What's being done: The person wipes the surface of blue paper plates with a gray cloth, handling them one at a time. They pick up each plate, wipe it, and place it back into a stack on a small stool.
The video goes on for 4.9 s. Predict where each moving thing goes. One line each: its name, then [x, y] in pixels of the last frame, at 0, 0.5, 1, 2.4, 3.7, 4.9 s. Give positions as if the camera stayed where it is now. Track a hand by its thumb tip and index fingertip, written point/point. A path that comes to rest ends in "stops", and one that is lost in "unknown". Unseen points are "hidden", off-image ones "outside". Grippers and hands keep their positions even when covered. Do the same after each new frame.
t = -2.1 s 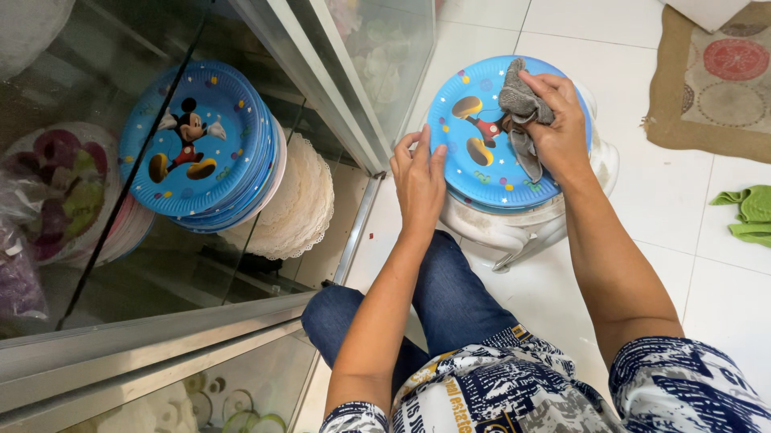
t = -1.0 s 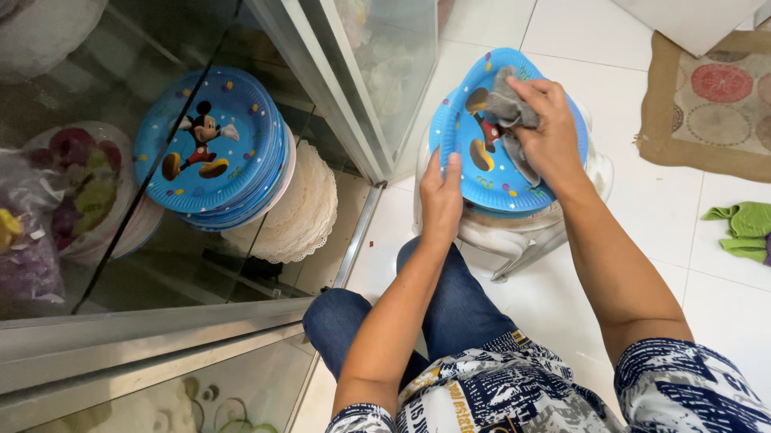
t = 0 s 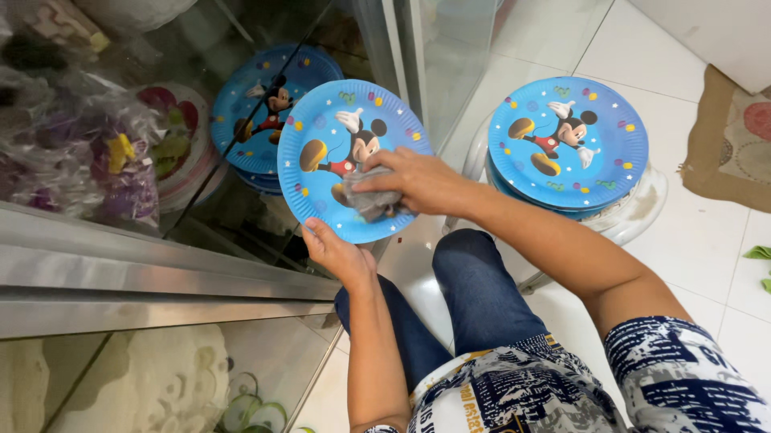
gray cloth: [371, 192] [352, 110] [297, 200] [306, 212] [313, 149] [309, 174]
blue Mickey Mouse paper plate: [355, 160] [357, 169] [358, 173] [345, 174] [361, 179] [362, 182]
left hand: [310, 212]/[305, 195] [303, 229]/[306, 204] [305, 224]/[298, 206] [291, 232]/[290, 210] [305, 227]/[302, 209] [305, 230]/[304, 211]
right hand: [405, 196]/[357, 190] [372, 131]/[344, 95] [306, 216]/[283, 188] [342, 216]/[290, 203] [347, 172]/[307, 130] [340, 186]/[300, 160]

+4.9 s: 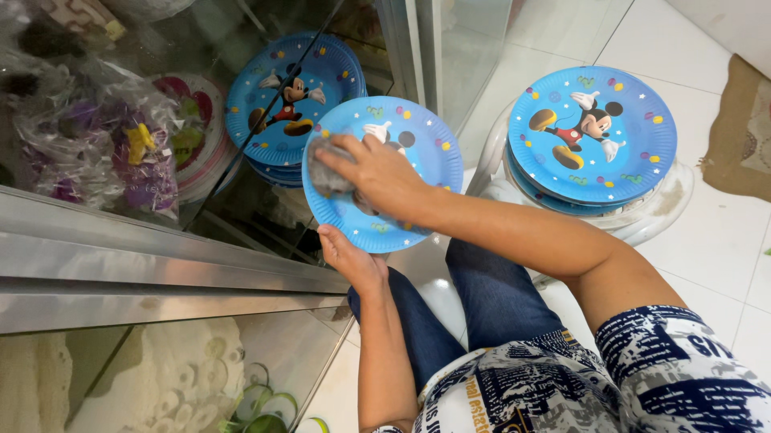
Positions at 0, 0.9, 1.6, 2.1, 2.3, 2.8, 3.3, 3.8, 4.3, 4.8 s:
gray cloth: [329, 166] [370, 193] [356, 159] [336, 128] [355, 114] [320, 173] [358, 125] [335, 184] [344, 236] [390, 190]
blue Mickey Mouse paper plate: [382, 174] [350, 173] [381, 175] [371, 177] [377, 178] [387, 179] [363, 183] [359, 183] [355, 183] [343, 179]
left hand: [324, 224]/[322, 205] [307, 226]/[297, 214] [326, 220]/[318, 203] [318, 227]/[313, 208] [322, 230]/[318, 209] [328, 230]/[324, 211] [311, 237]/[306, 217] [312, 241]/[308, 223] [303, 239]/[301, 219] [302, 237]/[299, 218]
right hand: [360, 178]/[320, 152] [402, 198]/[357, 185] [385, 180]/[351, 146] [363, 143]/[332, 115] [385, 142]/[357, 99] [351, 177]/[312, 156] [384, 152]/[357, 110] [363, 192]/[325, 168] [376, 230]/[332, 227] [428, 190]/[384, 183]

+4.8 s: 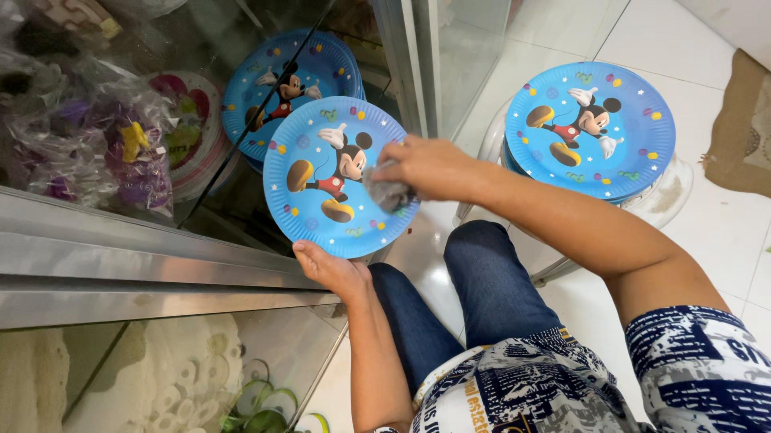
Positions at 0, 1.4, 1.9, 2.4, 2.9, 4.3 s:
gray cloth: [388, 188] [331, 147] [332, 152] [332, 138] [335, 158] [379, 112]
blue Mickey Mouse paper plate: [341, 177] [367, 181] [380, 180] [375, 183] [368, 179] [387, 174]
left hand: [299, 235]/[297, 216] [313, 235]/[311, 216] [322, 232]/[319, 213] [319, 233]/[316, 214] [315, 231]/[309, 214] [322, 230]/[333, 205]
right hand: [426, 188]/[382, 181] [367, 173]/[323, 132] [360, 178]/[324, 140] [358, 151]/[322, 124] [359, 179]/[327, 140] [416, 122]/[380, 90]

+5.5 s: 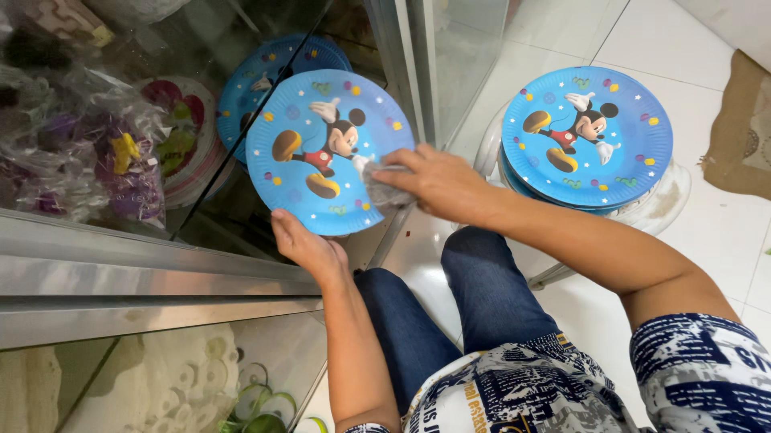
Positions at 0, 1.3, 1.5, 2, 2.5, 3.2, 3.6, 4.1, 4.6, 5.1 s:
gray cloth: [388, 188] [606, 123] [612, 122] [604, 130] [601, 130] [605, 125] [614, 114] [484, 103] [386, 202] [403, 103]
blue Mickey Mouse paper plate: [330, 152] [278, 104] stops
blue Mickey Mouse paper plate: [585, 136] [585, 136] [585, 136] [585, 136] [585, 136] [602, 136] [571, 122] [481, 136] [388, 148] [391, 165]
left hand: [277, 200]/[267, 191] [277, 164]/[246, 165] [272, 167]/[238, 174] [486, 168]/[481, 143] [516, 162]/[496, 140] [572, 156]/[551, 111] [518, 150]/[502, 123] [422, 179]/[420, 158] [337, 206]/[332, 186] [331, 217]/[321, 200]
right hand: [424, 194]/[380, 176] [591, 132]/[609, 87] [593, 132]/[614, 88] [588, 134]/[617, 94] [585, 135]/[615, 97] [596, 135]/[618, 93] [618, 128]/[629, 74] [506, 136]/[485, 81] [407, 212]/[367, 191] [426, 130]/[396, 88]

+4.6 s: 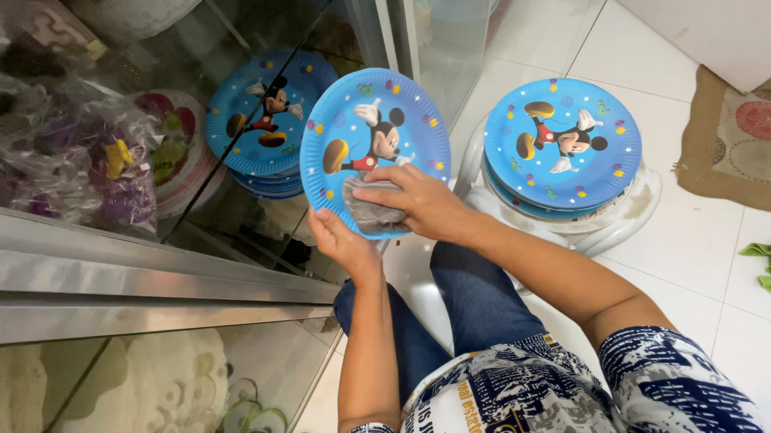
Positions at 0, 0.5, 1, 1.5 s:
gray cloth: [373, 204] [388, 110] [313, 185] [331, 119]
blue Mickey Mouse paper plate: [375, 153] [379, 169] [372, 172] [357, 177]
left hand: [326, 208]/[321, 190] [321, 220]/[311, 204] [316, 216]/[303, 201] [302, 230]/[297, 212]
right hand: [395, 214]/[355, 193] [411, 136]/[382, 96] [341, 193]/[304, 169] [361, 146]/[326, 103]

